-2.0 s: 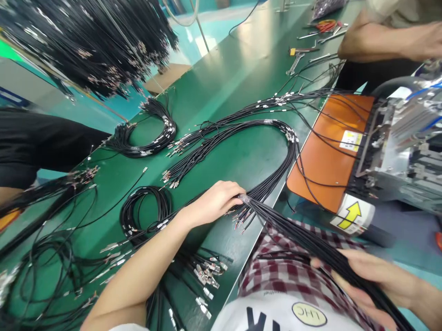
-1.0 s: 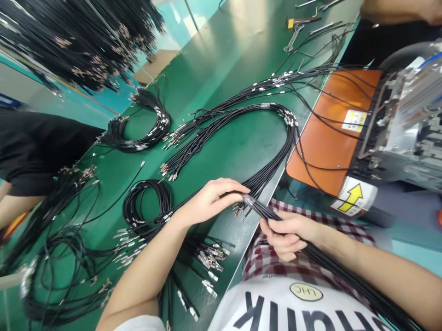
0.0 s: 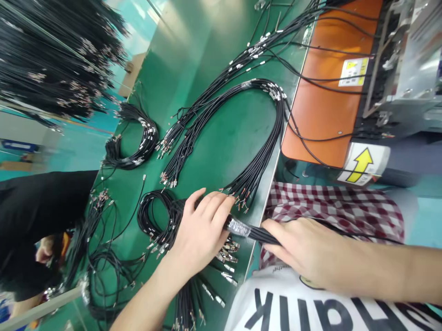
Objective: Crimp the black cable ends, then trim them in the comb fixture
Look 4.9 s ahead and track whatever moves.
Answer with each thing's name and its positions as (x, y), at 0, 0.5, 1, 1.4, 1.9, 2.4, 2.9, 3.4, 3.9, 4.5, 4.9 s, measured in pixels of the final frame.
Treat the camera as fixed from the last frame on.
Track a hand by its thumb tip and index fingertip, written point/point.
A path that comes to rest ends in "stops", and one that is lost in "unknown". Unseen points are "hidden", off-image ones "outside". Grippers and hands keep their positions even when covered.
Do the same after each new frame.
long black cable bundle with clear wrap: (247, 231) (256, 210) (261, 202) (262, 222) (262, 221) (267, 214) (269, 209) (265, 205) (270, 212) stops
left hand: (225, 218)/(236, 202) (245, 215)/(238, 215) (251, 199)/(249, 195) (260, 230)/(248, 231) (253, 231)/(262, 218) (255, 223)/(261, 216) (259, 206)/(262, 206) (248, 206)/(255, 198) (255, 221)/(260, 216) (255, 214)/(263, 210) (254, 214)/(262, 217)
right hand: (278, 247)/(270, 238) (268, 219)/(266, 225) (274, 201)/(266, 219) (275, 229)/(273, 231) (278, 219)/(273, 237) (278, 209)/(276, 227) (280, 207)/(272, 219) (281, 204)/(271, 216) (281, 213)/(274, 229) (283, 210)/(280, 226) (282, 211)/(279, 227)

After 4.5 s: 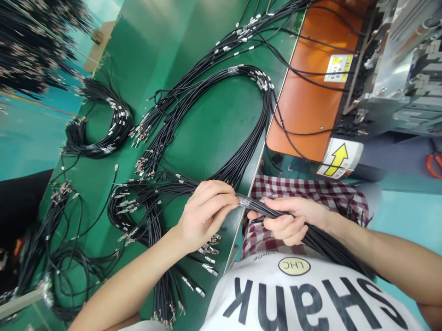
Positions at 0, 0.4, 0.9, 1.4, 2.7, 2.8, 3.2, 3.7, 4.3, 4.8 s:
long black cable bundle with clear wrap: (249, 203) (247, 206) (243, 210) (255, 219) (259, 203) (262, 202) (261, 198) (261, 198) (262, 206) (266, 208)
left hand: (233, 208)/(240, 203) (232, 207)/(239, 210) (234, 215)/(243, 196) (251, 230)/(243, 227) (253, 213)/(256, 199) (250, 212)/(257, 200) (249, 207)/(256, 202) (249, 207)/(256, 205) (249, 209)/(258, 204) (256, 214)/(259, 213)
right hand: (262, 203)/(256, 218) (261, 204)/(255, 219) (260, 214)/(254, 227) (276, 236)/(266, 221) (273, 200)/(273, 210) (272, 198)/(269, 208) (273, 194)/(267, 205) (273, 196)/(268, 206) (272, 203)/(277, 212) (272, 208)/(277, 215)

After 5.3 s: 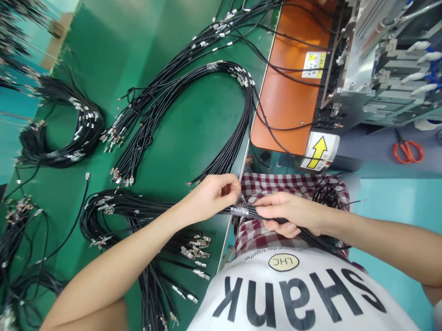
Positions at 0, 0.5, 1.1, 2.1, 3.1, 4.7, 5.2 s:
long black cable bundle with clear wrap: (244, 211) (239, 222) (237, 209) (237, 210) (237, 209) hidden hidden
left hand: (240, 192)/(238, 197) (248, 219)/(244, 217) (245, 233)/(249, 228) (233, 245)/(240, 231) (224, 239)/(230, 232) unknown
right hand: (255, 211)/(257, 217) (251, 225)/(251, 229) (254, 208)/(252, 215) (251, 210)/(254, 215) (249, 209)/(251, 213) unknown

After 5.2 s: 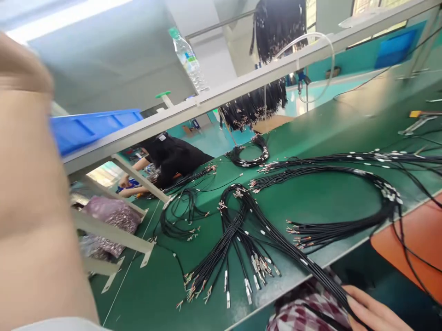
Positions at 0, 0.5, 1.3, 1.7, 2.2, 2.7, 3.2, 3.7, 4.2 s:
long black cable bundle with clear wrap: hidden (319, 248) (321, 211) (312, 185) (331, 171) (301, 171) (292, 194) (288, 205) (251, 223)

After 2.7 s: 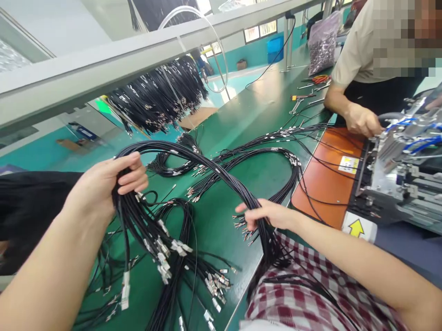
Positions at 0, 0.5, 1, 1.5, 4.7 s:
long black cable bundle with clear wrap: (221, 172) (219, 202) (219, 215) (192, 249) (168, 264)
small loose coil of black cables: (104, 280) (104, 280) (104, 280) (104, 280) (72, 284)
left hand: (145, 157)/(135, 172) (194, 205)/(197, 198) (209, 248)/(221, 231) (171, 262)/(177, 234) (99, 274)/(94, 274)
right hand: (248, 210)/(242, 207) (239, 239)/(245, 235) (238, 269)/(240, 260) (218, 268)/(212, 246) (237, 269)/(234, 264)

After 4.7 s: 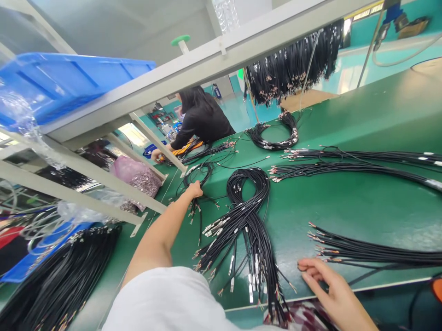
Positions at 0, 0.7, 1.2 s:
left hand: (207, 186)/(205, 184) (205, 200)/(203, 202) (209, 188)/(209, 190)

